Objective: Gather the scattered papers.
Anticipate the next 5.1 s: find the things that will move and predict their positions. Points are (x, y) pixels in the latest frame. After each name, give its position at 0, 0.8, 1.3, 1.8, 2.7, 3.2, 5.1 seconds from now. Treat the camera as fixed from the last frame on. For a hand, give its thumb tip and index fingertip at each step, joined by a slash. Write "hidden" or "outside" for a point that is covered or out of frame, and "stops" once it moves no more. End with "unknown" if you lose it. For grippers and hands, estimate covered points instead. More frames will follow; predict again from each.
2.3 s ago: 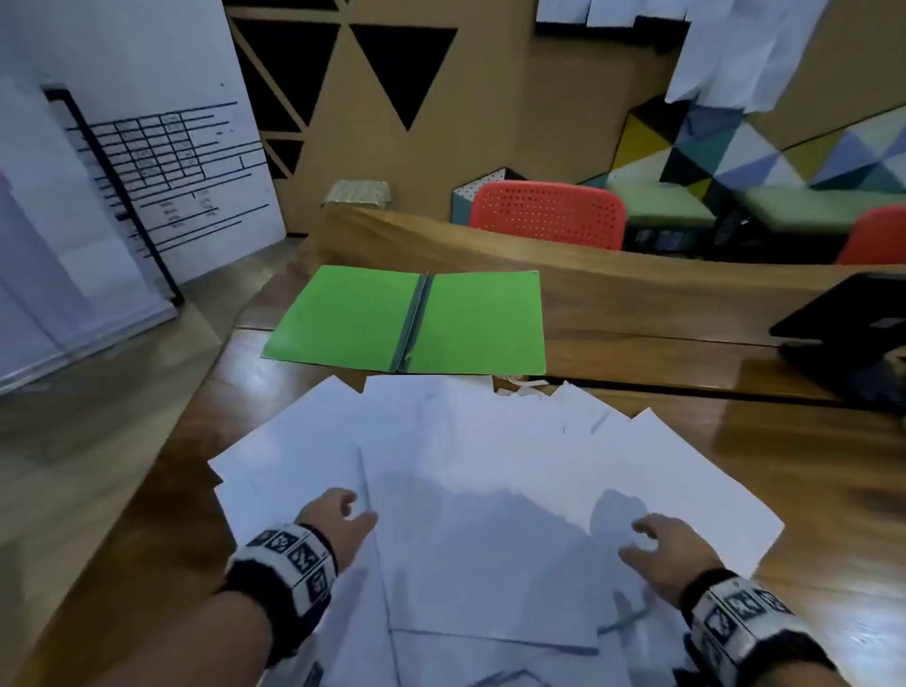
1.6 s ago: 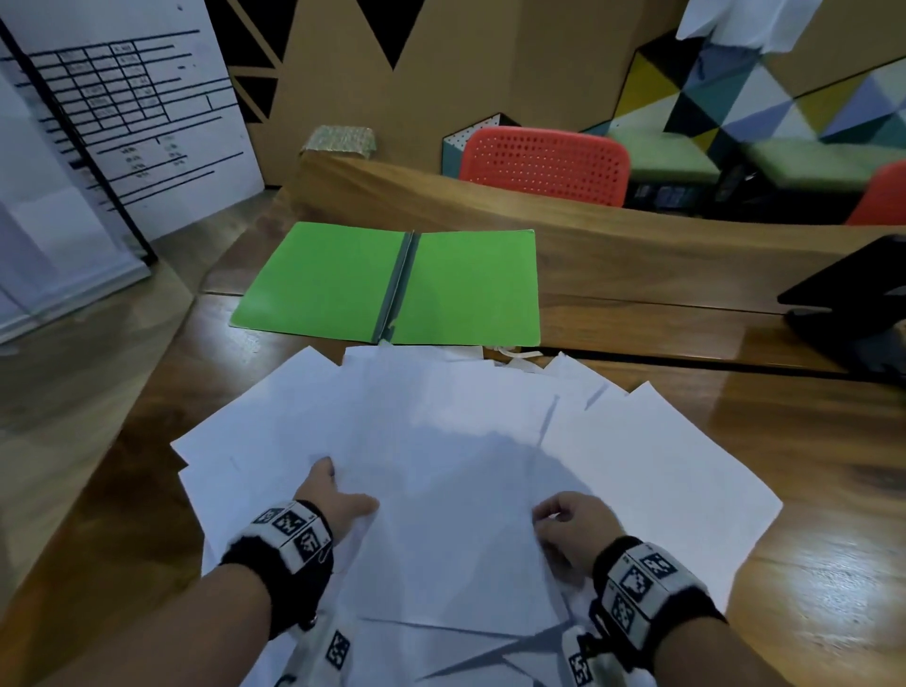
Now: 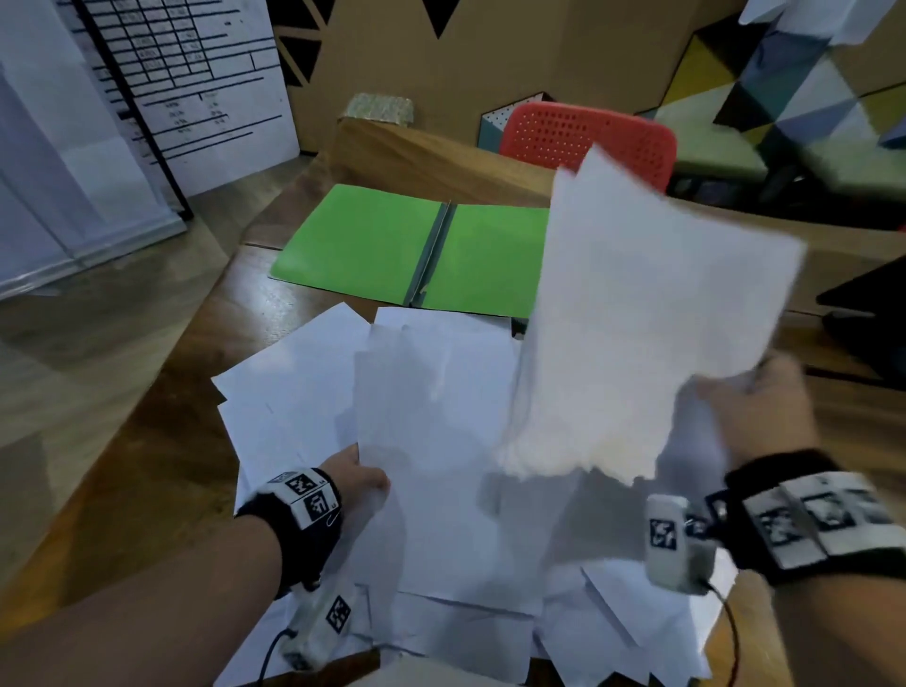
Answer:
stack of white papers: (442, 475) (452, 475) (454, 467) (452, 446) (446, 451) (444, 451) (515, 472)
white paper sheets: hidden (677, 465) (653, 455) (668, 461) (607, 428) (648, 436) hidden
white paper sheets: hidden hidden hidden hidden hidden (408, 401) (366, 414)
left hand: (384, 480)/(390, 466) (398, 475)/(388, 461) (398, 478)/(388, 463) (395, 456)/(386, 440) (388, 462)/(380, 448) (387, 463)/(377, 450) (338, 429)/(288, 435)
right hand: (697, 377)/(714, 363) (553, 477)/(547, 462) (645, 497)/(671, 528) (709, 512)/(713, 516) (636, 470)/(669, 459) (666, 481)/(678, 477) (565, 489)/(577, 483)

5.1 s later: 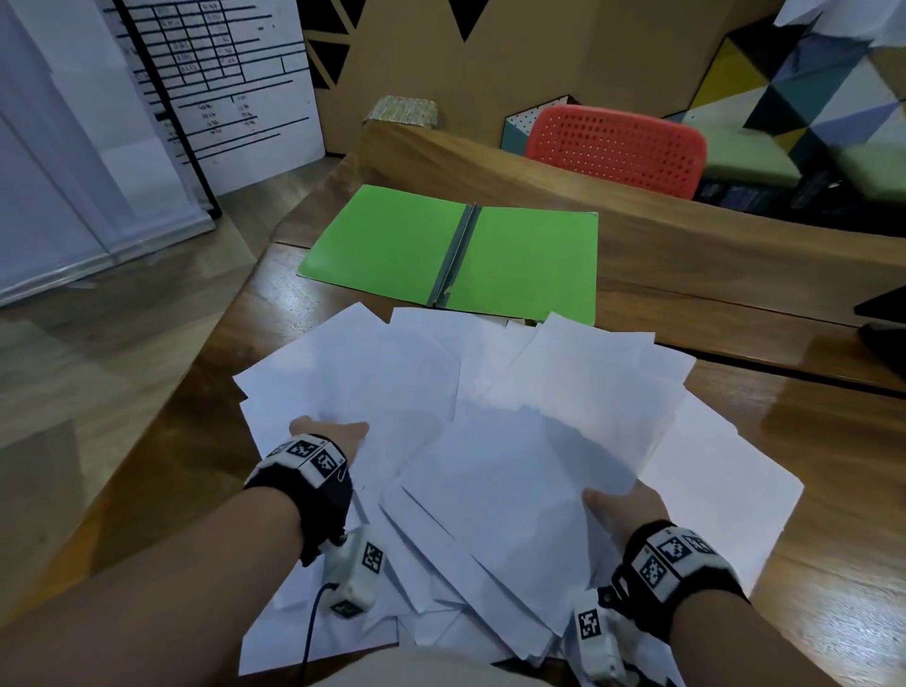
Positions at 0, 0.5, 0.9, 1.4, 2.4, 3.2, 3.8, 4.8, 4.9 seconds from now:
stack of white papers: (535, 475) (537, 471) (536, 470) (533, 486) (517, 478) (511, 487) (511, 512) (497, 486) (498, 485)
white paper sheets: (389, 411) (399, 401) (386, 215) (397, 199) hidden hidden hidden hidden hidden
white paper sheets: hidden hidden hidden hidden (411, 383) (392, 231) (412, 311) (456, 450) (457, 456)
left hand: (362, 424)/(313, 429) (378, 416)/(366, 409) (326, 229)/(319, 224) (355, 225)/(341, 232) (371, 395)/(336, 365) (314, 274)/(318, 261) (352, 344)/(338, 338) (370, 399)/(374, 377) (376, 402)/(382, 392)
right hand: (586, 494)/(598, 488) (585, 495)/(599, 488) (590, 498)/(596, 487) (598, 517)/(605, 507) (578, 496)/(590, 486) (586, 503)/(596, 491) (594, 505)/(593, 492) (594, 502)/(595, 505) (593, 502)/(598, 498)

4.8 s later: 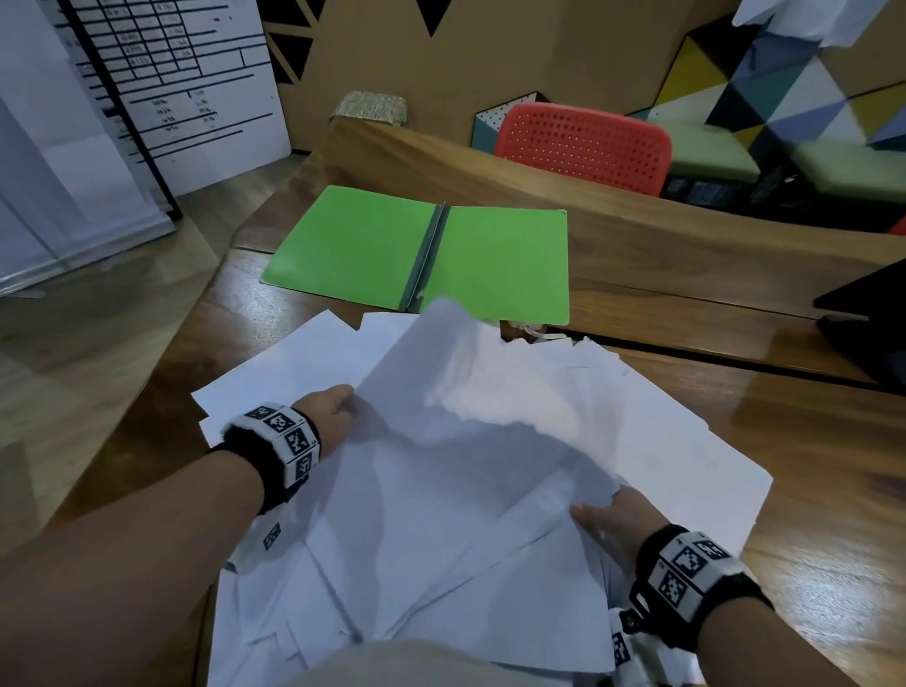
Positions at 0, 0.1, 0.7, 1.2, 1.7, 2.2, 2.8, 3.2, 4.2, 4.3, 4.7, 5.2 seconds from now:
stack of white papers: (474, 496) (476, 495) (489, 489) (493, 494) (493, 491) (496, 486) (467, 487) (486, 492) (491, 506) (492, 507) (488, 509) (481, 500)
white paper sheets: hidden hidden (297, 408) (336, 410) (348, 349) (338, 153) (432, 459) hidden hidden hidden hidden hidden
white paper sheets: hidden hidden hidden hidden hidden hidden hidden hidden (377, 383) (373, 355) (344, 190) hidden
left hand: (340, 413)/(344, 388) (347, 415)/(353, 404) (403, 472)/(403, 471) (282, 411)/(241, 376) (293, 331)/(278, 334) (236, 133)/(216, 126) (374, 398)/(343, 387) (375, 411)/(345, 398) (351, 438)/(343, 440) (330, 400)/(327, 392) (285, 229)/(275, 214) (392, 466)/(393, 445)
right hand: (572, 507)/(573, 510) (571, 507)/(576, 503) (547, 487)/(555, 476) (552, 500)/(563, 487) (554, 500)/(564, 484) (544, 505)/(550, 486) (557, 481)/(567, 477) (545, 503)/(554, 483) (540, 498)/(557, 487) (541, 499)/(557, 488) (535, 500)/(554, 486) (561, 473)/(561, 476)

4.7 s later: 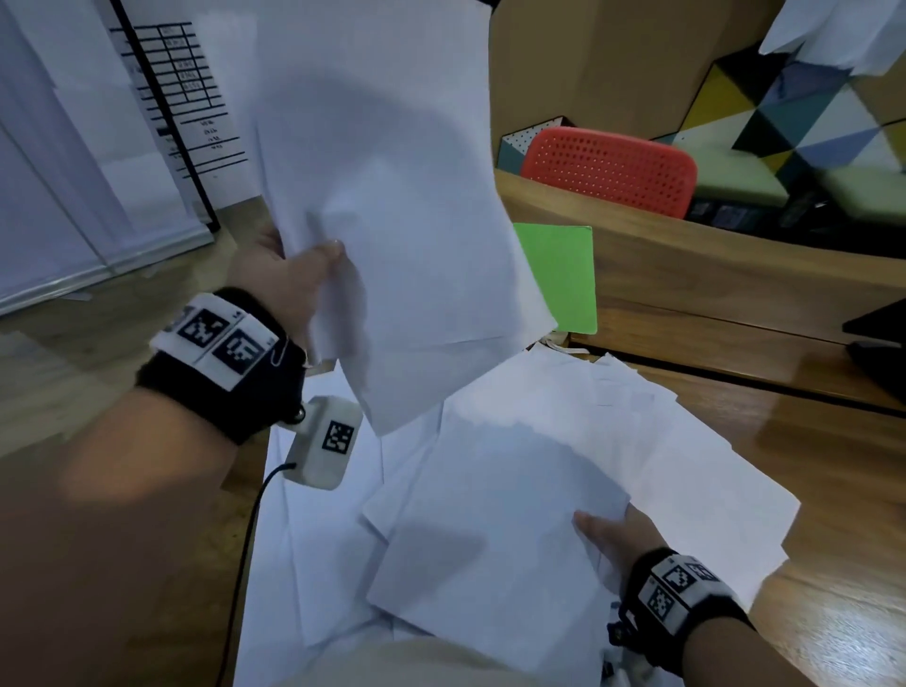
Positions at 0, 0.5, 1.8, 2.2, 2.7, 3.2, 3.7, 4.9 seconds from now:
stack of white papers: (507, 517) (501, 506) (497, 511) (490, 545) (508, 519) (507, 506) (505, 506) (489, 498)
white paper sheets: hidden (340, 426) (405, 293) (475, 289) (459, 419) hidden hidden hidden
left hand: (335, 239)/(328, 225) (416, 469)/(417, 449) (348, 238)/(342, 228) (377, 239)/(367, 238) (409, 361)/(360, 330) (396, 433)/(398, 420) (369, 410)/(322, 409) (407, 455)/(398, 440)
right hand: (555, 509)/(573, 498) (581, 483)/(581, 488) (568, 531)/(570, 505) (562, 504)/(567, 490) (575, 517)/(581, 494) (604, 510)/(604, 520) (563, 516)/(578, 502) (565, 475)/(570, 479)

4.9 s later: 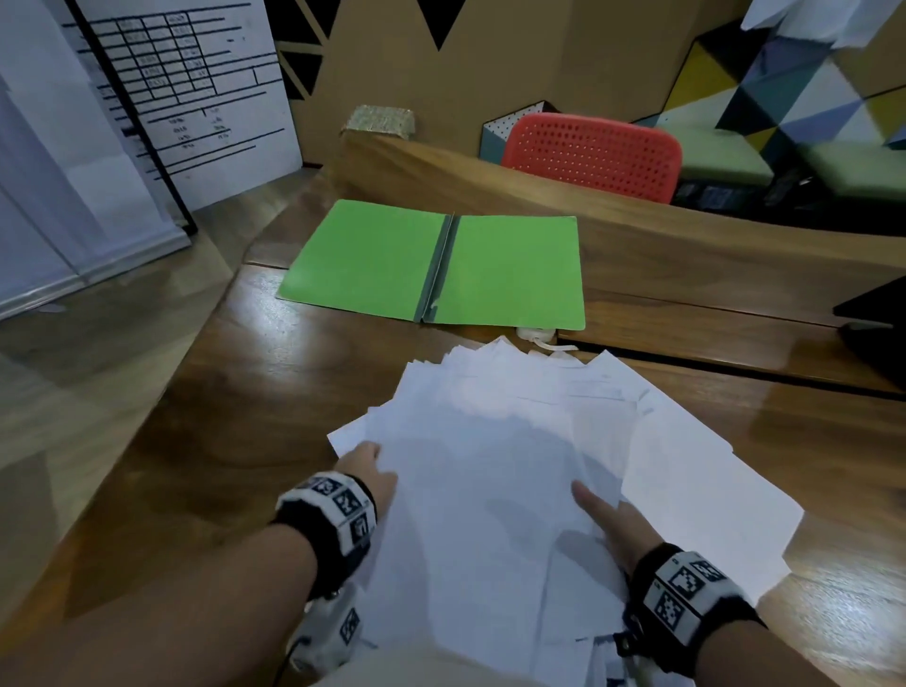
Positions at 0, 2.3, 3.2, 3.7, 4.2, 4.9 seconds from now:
stack of white papers: (478, 510) (446, 508) (450, 514) (456, 510) stops
white paper sheets: (708, 489) (783, 275) hidden hidden hidden hidden
white paper sheets: hidden (645, 578) (622, 496) (712, 368) (504, 498) hidden
white paper sheets: hidden hidden hidden hidden (657, 430) (638, 457)
left hand: (392, 469)/(382, 453) (400, 482)/(392, 466) (393, 493)/(388, 471) (396, 487)/(388, 470) (392, 448)/(381, 458) (404, 484)/(392, 466)
right hand: (557, 483)/(562, 485) (765, 317)/(807, 401) (640, 496)/(655, 502) (746, 402)/(767, 403) (576, 473)/(591, 449) (616, 496)/(645, 512)

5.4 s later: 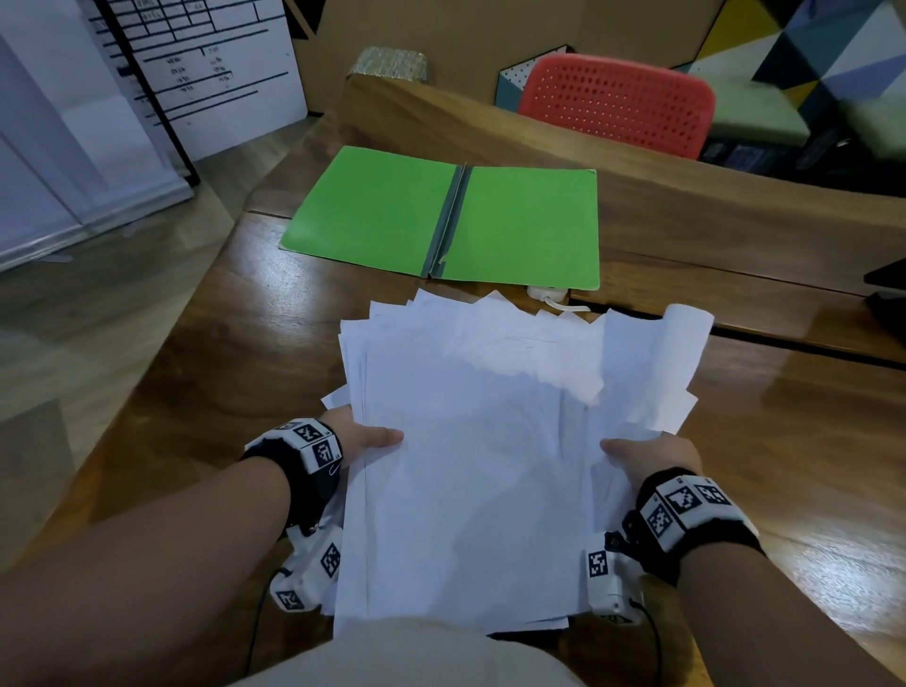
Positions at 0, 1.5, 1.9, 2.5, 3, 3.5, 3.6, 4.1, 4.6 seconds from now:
stack of white papers: (467, 465) (467, 465) (464, 465) (469, 458) (543, 435) (544, 472) (532, 458) (626, 506) (599, 456)
white paper sheets: (637, 404) (676, 413) hidden hidden hidden hidden hidden hidden hidden
left hand: (403, 436)/(393, 421) (403, 438)/(393, 421) (404, 442)/(397, 423) (415, 433)/(404, 402) (462, 400)/(442, 379) (418, 429)/(385, 383) (419, 428)/(384, 383) (418, 424)/(376, 368) (416, 423)/(388, 379)
right hand: (595, 441)/(632, 450) (660, 465)/(690, 480) unknown

